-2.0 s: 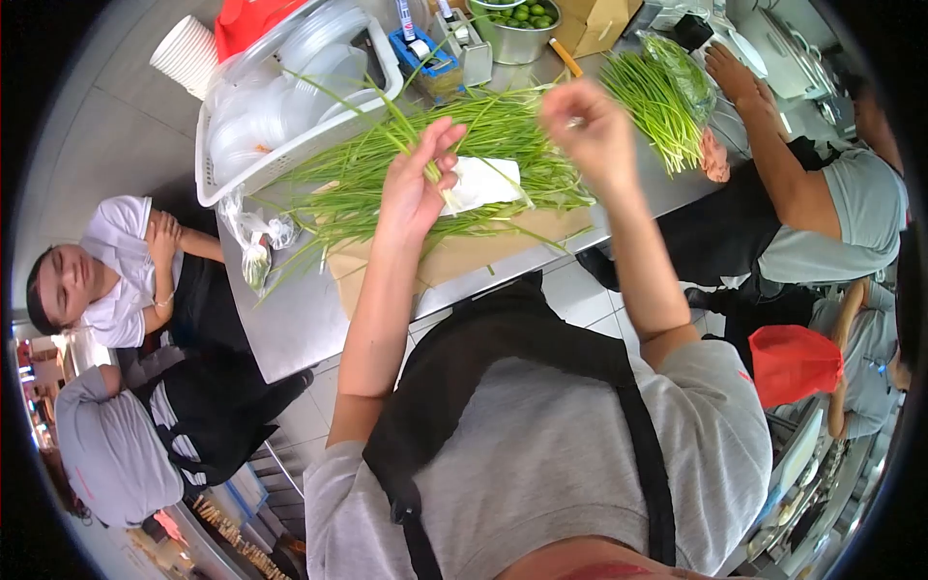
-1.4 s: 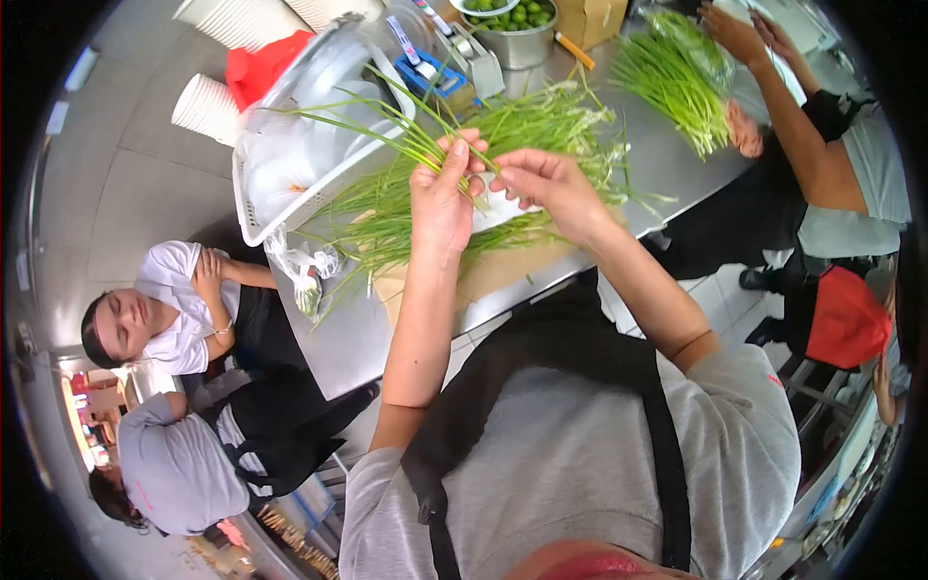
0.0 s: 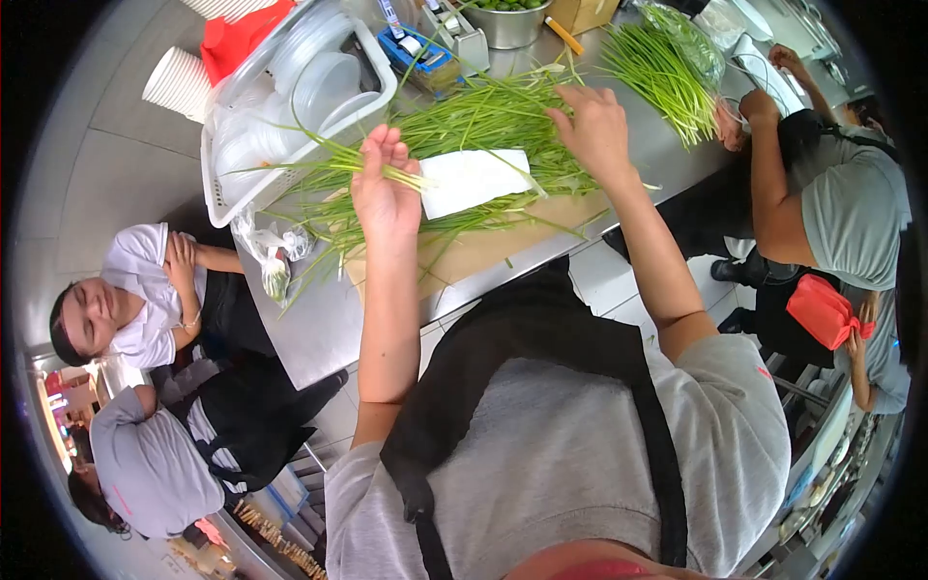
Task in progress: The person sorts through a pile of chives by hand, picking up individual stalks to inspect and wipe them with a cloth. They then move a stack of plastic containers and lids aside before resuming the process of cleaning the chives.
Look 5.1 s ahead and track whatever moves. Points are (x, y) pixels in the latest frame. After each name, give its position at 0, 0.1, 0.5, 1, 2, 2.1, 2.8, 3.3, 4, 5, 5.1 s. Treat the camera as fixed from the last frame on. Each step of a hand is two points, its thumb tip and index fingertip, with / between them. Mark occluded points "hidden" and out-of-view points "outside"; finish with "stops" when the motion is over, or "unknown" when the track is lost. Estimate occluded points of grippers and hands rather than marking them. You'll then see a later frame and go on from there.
small bunch of green chives: (360, 161) (363, 168) (406, 176) (392, 190) (352, 196) (352, 201) (354, 200) (386, 176) (427, 106) (448, 136) (449, 137)
white folded cloth: (474, 180) (474, 180) (484, 149) (502, 148) stops
single chive stalk: hidden hidden hidden hidden hidden hidden (466, 126) (482, 50) (444, 41) (462, 66) hidden
left hand: (368, 135)/(383, 123) (370, 145)/(386, 136) (433, 168)/(448, 174) (422, 193)/(438, 199) (345, 180)/(362, 165) (343, 186)/(357, 171) (362, 188)/(364, 168) (403, 162)/(419, 146) (487, 95)/(491, 90) (494, 123)/(498, 126) (493, 125)/(495, 132)
right hand: (555, 101)/(559, 91) (534, 126)/(538, 106) (531, 109)/(525, 95) (488, 168)/(483, 156) (530, 143)/(519, 142) (537, 143)/(529, 142) (549, 150)/(547, 146) (580, 111)/(579, 104) (518, 123)/(521, 124) (509, 151)/(515, 147) (511, 154)/(516, 150)

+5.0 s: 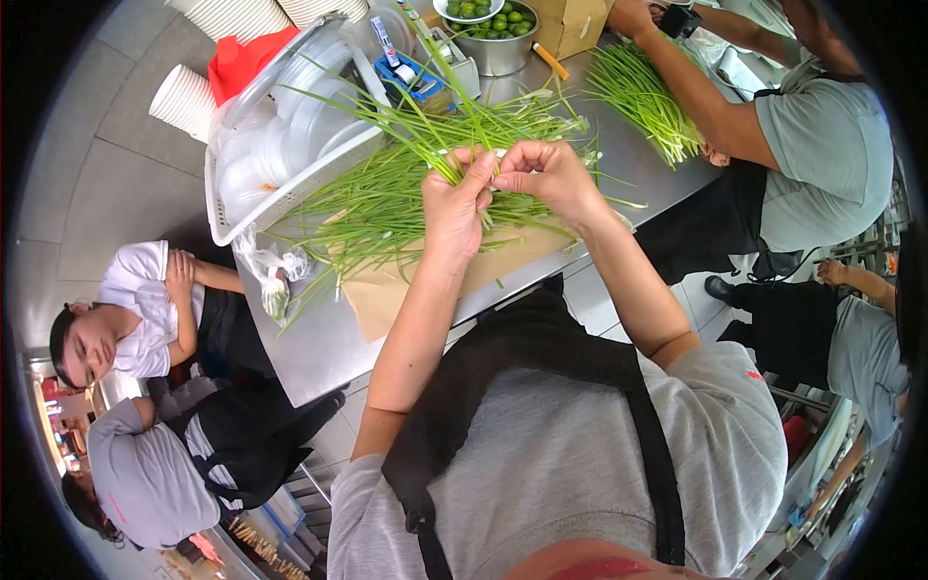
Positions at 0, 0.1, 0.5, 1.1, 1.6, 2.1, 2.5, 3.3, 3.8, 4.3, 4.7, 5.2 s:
small bunch of green chives: (439, 162) (440, 163) (446, 171) (446, 175) (416, 171) (413, 198) (429, 190) (432, 191) (419, 188) (451, 192) (464, 187) (503, 165)
left hand: (481, 149)/(486, 152) (481, 151)/(483, 158) (471, 155)/(473, 159) (463, 155)/(468, 155) (451, 173)/(453, 178) (428, 178)/(442, 178) (436, 167)/(448, 158) (436, 163)/(448, 162) (430, 164)/(438, 161) (470, 176)/(477, 170) (478, 176)/(495, 163) (426, 145)/(420, 132)
right hand: (497, 176)/(502, 171) (498, 179)/(504, 174) (510, 170)/(518, 171) (493, 193)/(496, 191) (518, 137)/(507, 129) (513, 82)/(500, 69) (491, 199)/(493, 197) (502, 188)/(508, 186) (561, 159)/(566, 155) (489, 174)/(486, 157) (475, 213)/(475, 167) (539, 185)/(542, 183)

